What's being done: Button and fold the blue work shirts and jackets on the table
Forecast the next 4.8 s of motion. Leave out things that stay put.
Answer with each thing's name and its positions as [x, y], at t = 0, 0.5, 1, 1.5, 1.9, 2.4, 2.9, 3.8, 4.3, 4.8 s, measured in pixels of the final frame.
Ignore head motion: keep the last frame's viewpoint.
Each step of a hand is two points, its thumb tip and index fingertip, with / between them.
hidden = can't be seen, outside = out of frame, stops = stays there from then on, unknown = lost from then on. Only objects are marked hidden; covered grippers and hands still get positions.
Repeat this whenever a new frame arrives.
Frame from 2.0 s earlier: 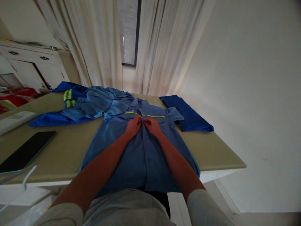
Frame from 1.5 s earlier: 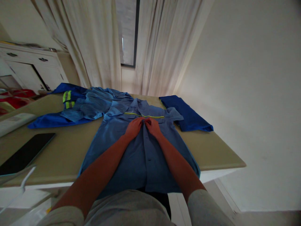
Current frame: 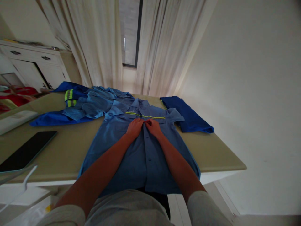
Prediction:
left hand: [141, 124]/[144, 123] [141, 125]/[143, 126] [142, 125]/[142, 125] [142, 124]/[142, 123] [141, 124]/[142, 123] [142, 124]/[142, 123] [143, 124]/[143, 122] [145, 134]/[145, 134] [145, 137]/[147, 136] [145, 135]/[151, 131]
right hand: [146, 123]/[144, 123] [144, 125]/[144, 125] [144, 125]/[143, 124] [144, 122]/[143, 123] [144, 122]/[142, 122] [145, 122]/[142, 122] [147, 120]/[146, 121] [149, 132]/[149, 132] [147, 135]/[149, 136] [149, 134]/[149, 135]

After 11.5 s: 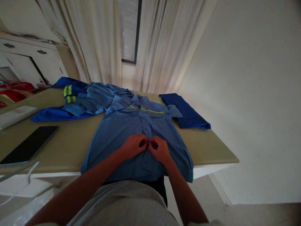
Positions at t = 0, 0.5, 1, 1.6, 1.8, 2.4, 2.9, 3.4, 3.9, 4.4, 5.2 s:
left hand: [146, 144]/[146, 144] [144, 142]/[145, 142] [146, 141]/[146, 138] [146, 141]/[148, 141] [146, 143]/[149, 141] [146, 144]/[146, 143] [146, 144]/[147, 143] [146, 144]/[147, 143] [145, 140]/[147, 141] [137, 172]/[142, 152] [116, 104]/[117, 104]
right hand: [149, 144]/[149, 144] [148, 143]/[148, 143] [147, 145]/[148, 146] [148, 143]/[147, 143] [149, 143]/[148, 144] [148, 141]/[148, 143] [151, 138]/[151, 141] [148, 144]/[148, 144] [150, 143]/[150, 144] [150, 169]/[146, 169] [139, 122]/[139, 119]

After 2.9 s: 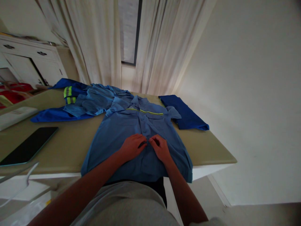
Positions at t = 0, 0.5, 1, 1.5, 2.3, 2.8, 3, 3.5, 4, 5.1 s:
left hand: [146, 145]/[146, 144] [146, 145]/[146, 144] [144, 141]/[147, 142] [137, 173]/[141, 153] [116, 105]/[117, 105] [103, 103]/[97, 97] [107, 100]/[106, 94] [133, 101]/[132, 100] [134, 100]/[133, 102] [132, 102]/[134, 102]
right hand: [150, 139]/[150, 142] [148, 145]/[148, 145] [150, 144]/[150, 144] [150, 170]/[145, 170] [139, 123]/[139, 120] [149, 101]/[151, 100] [148, 103]/[151, 103] [149, 101]/[150, 103] [145, 106]/[141, 99] [145, 105]/[147, 104]

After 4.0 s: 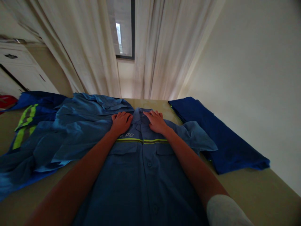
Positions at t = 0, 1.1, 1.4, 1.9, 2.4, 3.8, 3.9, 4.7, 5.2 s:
left hand: [132, 117]/[132, 117] [129, 121]/[133, 119] [136, 123]/[135, 124] [130, 111]/[131, 110] [133, 114]/[134, 111] [136, 114]/[138, 109] [132, 114]/[137, 111] [136, 118]/[139, 116] [137, 118]/[142, 116]
right hand: [151, 123]/[143, 112] [150, 123]/[153, 121] [155, 120]/[158, 117] unknown

